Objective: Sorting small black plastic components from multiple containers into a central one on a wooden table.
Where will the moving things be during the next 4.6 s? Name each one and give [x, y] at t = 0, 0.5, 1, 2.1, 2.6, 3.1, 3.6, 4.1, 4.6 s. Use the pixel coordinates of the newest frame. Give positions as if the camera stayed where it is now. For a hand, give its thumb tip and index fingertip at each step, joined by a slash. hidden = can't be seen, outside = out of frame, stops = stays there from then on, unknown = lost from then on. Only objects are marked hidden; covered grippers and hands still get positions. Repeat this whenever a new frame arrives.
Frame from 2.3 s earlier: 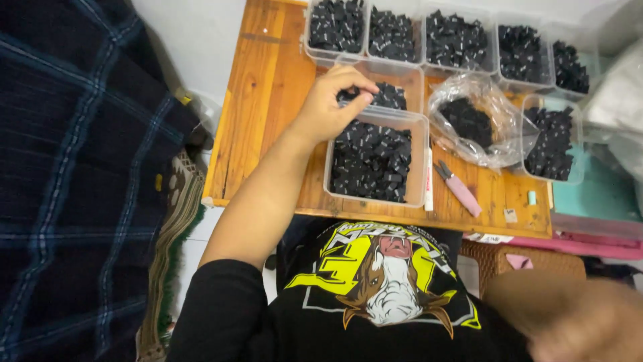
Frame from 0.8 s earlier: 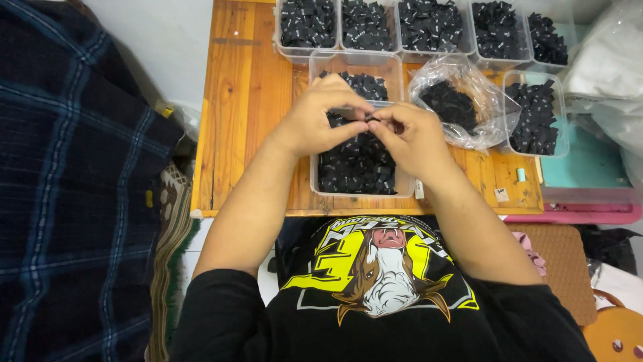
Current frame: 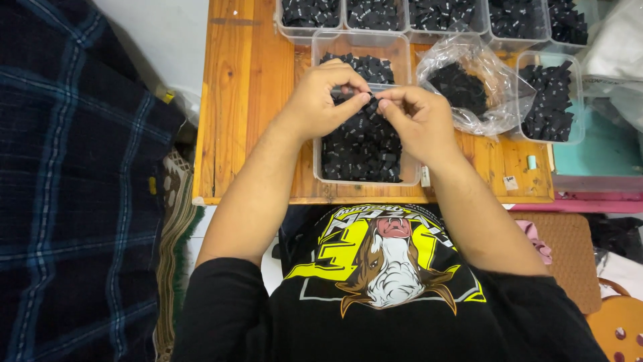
left hand: [367, 95]/[367, 97] [371, 98]/[369, 101] [371, 99]/[369, 99] [362, 88]/[371, 89] [364, 114]/[364, 105] [365, 108]/[361, 107] [359, 103]/[358, 104] [361, 103]/[367, 98] [366, 104]/[374, 92]
right hand: [382, 104]/[376, 97] [379, 102]/[378, 105] [382, 102]/[379, 99] [364, 124]/[366, 122] [375, 106]/[378, 110] [381, 102]/[380, 104] [378, 109]/[380, 108] [374, 109]/[379, 113] [373, 105]/[379, 112]

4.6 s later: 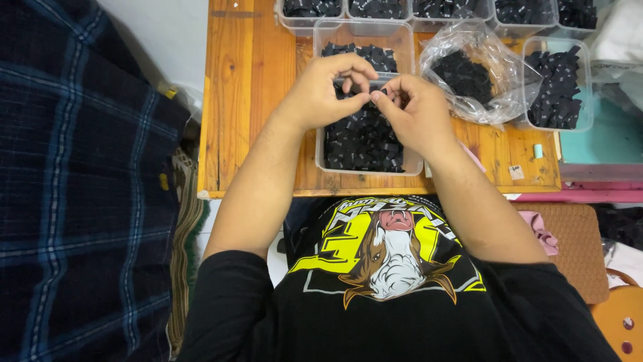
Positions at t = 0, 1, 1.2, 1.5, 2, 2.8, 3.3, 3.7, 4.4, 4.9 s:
small black piece: [376, 92] [359, 65] hidden hidden hidden hidden hidden hidden hidden hidden
small black piece: hidden hidden hidden hidden [371, 97] [377, 90] [367, 72] hidden hidden hidden
left hand: [368, 94]/[376, 81] [352, 59]/[359, 65] [343, 56]/[357, 55] [347, 83]/[355, 88] [361, 106]/[355, 108] [372, 90]/[369, 95] [366, 74]/[365, 77] [353, 60]/[357, 52] [368, 102]/[362, 102] [365, 89]/[361, 96]
right hand: [375, 95]/[382, 102] [370, 103]/[368, 103] [369, 105]/[366, 104] [374, 99]/[371, 98] [376, 96]/[372, 97] [381, 96]/[388, 97] [381, 102]/[383, 79] [360, 127]/[369, 104] [374, 99]/[374, 102] [370, 102]/[375, 102]

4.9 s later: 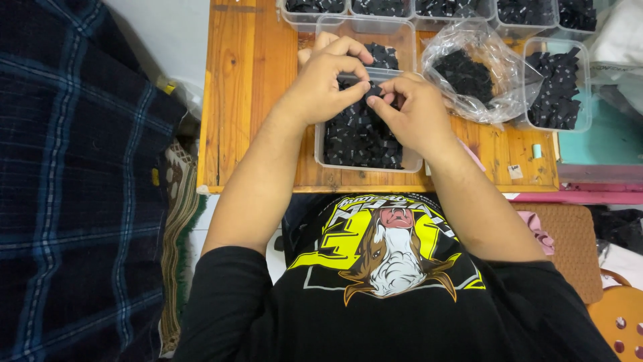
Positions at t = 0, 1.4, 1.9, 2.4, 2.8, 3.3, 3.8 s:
small black piece: hidden [376, 91] [375, 83] [362, 58] hidden hidden hidden
left hand: [368, 85]/[364, 92] [365, 63]/[369, 55] [372, 87]/[365, 90] [361, 64]/[359, 62] [358, 55]/[356, 38] [346, 112]/[347, 107] [369, 85]/[373, 70]
right hand: [371, 99]/[377, 98] [380, 93]/[378, 94] [378, 90]/[381, 93] [367, 115]/[370, 116] [362, 119]/[368, 119] [374, 115]/[377, 117] [379, 88]/[379, 92]

